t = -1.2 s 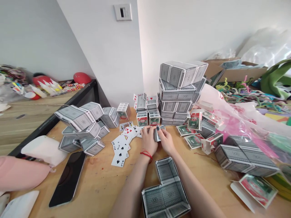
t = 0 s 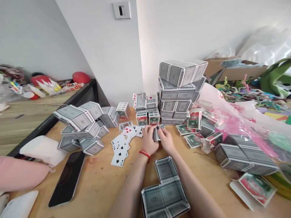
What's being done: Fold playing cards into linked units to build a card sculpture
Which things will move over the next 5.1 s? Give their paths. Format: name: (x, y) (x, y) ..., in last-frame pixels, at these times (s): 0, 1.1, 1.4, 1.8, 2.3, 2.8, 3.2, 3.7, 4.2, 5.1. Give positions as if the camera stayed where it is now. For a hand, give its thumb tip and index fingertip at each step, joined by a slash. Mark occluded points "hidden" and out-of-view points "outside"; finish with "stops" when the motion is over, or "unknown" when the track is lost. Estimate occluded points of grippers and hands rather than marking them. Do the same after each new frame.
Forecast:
left hand: (155, 138)/(157, 128) (156, 135)/(157, 130) (155, 135)/(156, 130) (154, 136)/(155, 130) (154, 137)/(156, 127) (152, 139)/(156, 125) (152, 137)/(155, 124) (159, 140)/(159, 126) stops
right hand: (158, 129)/(158, 135) (156, 132)/(160, 135) (155, 133)/(159, 135) (152, 134)/(157, 134) (154, 133)/(159, 132) (153, 132)/(156, 127) (154, 132)/(155, 127) (161, 129)/(159, 127) (161, 130)/(157, 131) (161, 131)/(159, 128)

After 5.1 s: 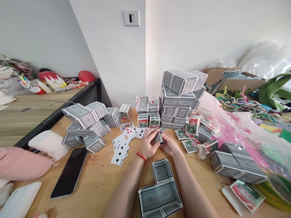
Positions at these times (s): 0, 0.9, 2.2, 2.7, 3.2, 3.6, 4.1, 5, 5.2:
left hand: (160, 143)/(160, 130) (159, 140)/(158, 129) (154, 137)/(154, 129) (156, 140)/(155, 132) (158, 142)/(157, 131) (157, 140)/(156, 130) (153, 140)/(155, 129) (153, 139)/(158, 130) (153, 139)/(158, 130)
right hand: (161, 134)/(159, 132) (160, 136)/(157, 131) (154, 138)/(158, 129) (160, 134)/(160, 127) (161, 136)/(159, 126) (160, 135)/(158, 126) (158, 134)/(156, 130) (157, 136)/(155, 134) (157, 136)/(156, 136)

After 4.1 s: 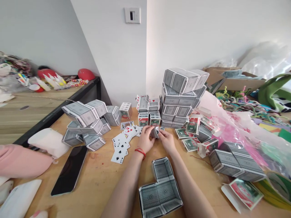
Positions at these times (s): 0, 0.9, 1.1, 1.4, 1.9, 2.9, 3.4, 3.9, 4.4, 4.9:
left hand: (153, 139)/(155, 127) (153, 138)/(158, 128) (153, 138)/(158, 129) (153, 139)/(159, 129) (153, 138)/(159, 128) (153, 133)/(152, 129) (155, 134)/(154, 134) (152, 133)/(153, 136) (152, 132)/(153, 138) (153, 132)/(152, 139)
right hand: (158, 133)/(156, 129) (157, 135)/(155, 133) (157, 135)/(156, 134) (158, 135)/(157, 137) (159, 134)/(156, 134) (157, 132)/(157, 134) (160, 131)/(157, 139) (158, 132)/(157, 140) (158, 132)/(158, 140) (158, 131)/(160, 141)

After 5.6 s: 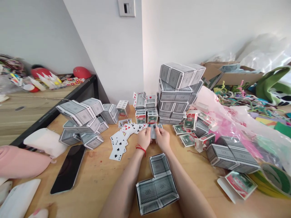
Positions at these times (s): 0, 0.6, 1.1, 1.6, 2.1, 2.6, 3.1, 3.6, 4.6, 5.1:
folded grey-backed playing card: (153, 131) (152, 128) (152, 128) (152, 128) (152, 128) (152, 128) (152, 128) (152, 128) (150, 128) (143, 129)
red hearts playing card: hidden (143, 129) (143, 129) (143, 129) (143, 129) (143, 129) (145, 128) (164, 126) (161, 123) (156, 129)
left hand: (150, 128)/(150, 136) (142, 127)/(140, 123) (147, 133)/(146, 125) (146, 131)/(143, 124) (137, 130)/(134, 122) (139, 127)/(141, 123) (157, 136)/(161, 132) (155, 134)/(150, 125) (147, 127)/(147, 126) (140, 124)/(142, 126)
right hand: (156, 127)/(157, 136) (162, 126)/(165, 124) (164, 126)/(163, 128) (163, 127)/(162, 128) (164, 126)/(164, 127) (168, 126)/(168, 127) (160, 127)/(156, 129) (172, 129)/(173, 125) (167, 125)/(166, 126) (169, 124)/(162, 129)

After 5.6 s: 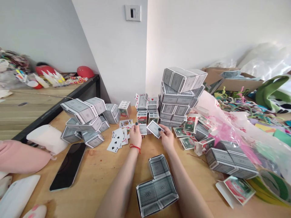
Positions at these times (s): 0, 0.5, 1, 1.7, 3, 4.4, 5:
folded grey-backed playing card: (143, 129) (144, 131) (145, 132) (144, 129) (138, 125) (140, 125) (142, 126)
red hearts playing card: (155, 129) (153, 134) (154, 134) (151, 129) (145, 126) (147, 128) (147, 130)
folded grey-backed playing card: (163, 129) (163, 129) (163, 129) (165, 130) (163, 130) (154, 133) (153, 135)
left hand: (137, 124)/(141, 125) (139, 125)/(142, 125) (147, 128)/(147, 127) (139, 125)/(143, 124) (141, 125)/(135, 120) (137, 124)/(136, 121) (138, 125)/(138, 122)
right hand: (161, 131)/(159, 126) (160, 133)/(156, 129) (160, 132)/(156, 130) (163, 132)/(171, 127) (161, 133)/(167, 126) (153, 137)/(155, 125) (150, 138)/(152, 129)

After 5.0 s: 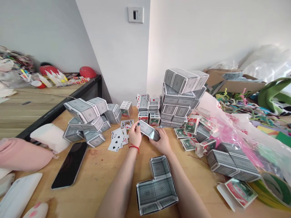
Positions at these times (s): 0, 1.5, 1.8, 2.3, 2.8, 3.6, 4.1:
folded grey-backed playing card: (143, 127) (149, 125) (160, 122) (156, 122) (159, 122) (162, 122) (155, 123)
red hearts playing card: (148, 130) (152, 128) (161, 126) (158, 126) (160, 126) (161, 127) (155, 128)
folded grey-backed playing card: (155, 136) (156, 134) (161, 132) (159, 132) (160, 131) (159, 133) (155, 135)
left hand: (139, 126)/(140, 122) (152, 131)/(151, 127) (140, 128)/(139, 125) (143, 131)/(143, 127) (144, 132)/(148, 128) (155, 136)/(160, 135) (149, 133)/(153, 134)
right hand: (151, 139)/(153, 130) (151, 137)/(155, 126) (157, 132)/(163, 126) (155, 133)/(160, 126) (156, 131)/(160, 126) (160, 131)/(159, 126) (154, 134)/(154, 129)

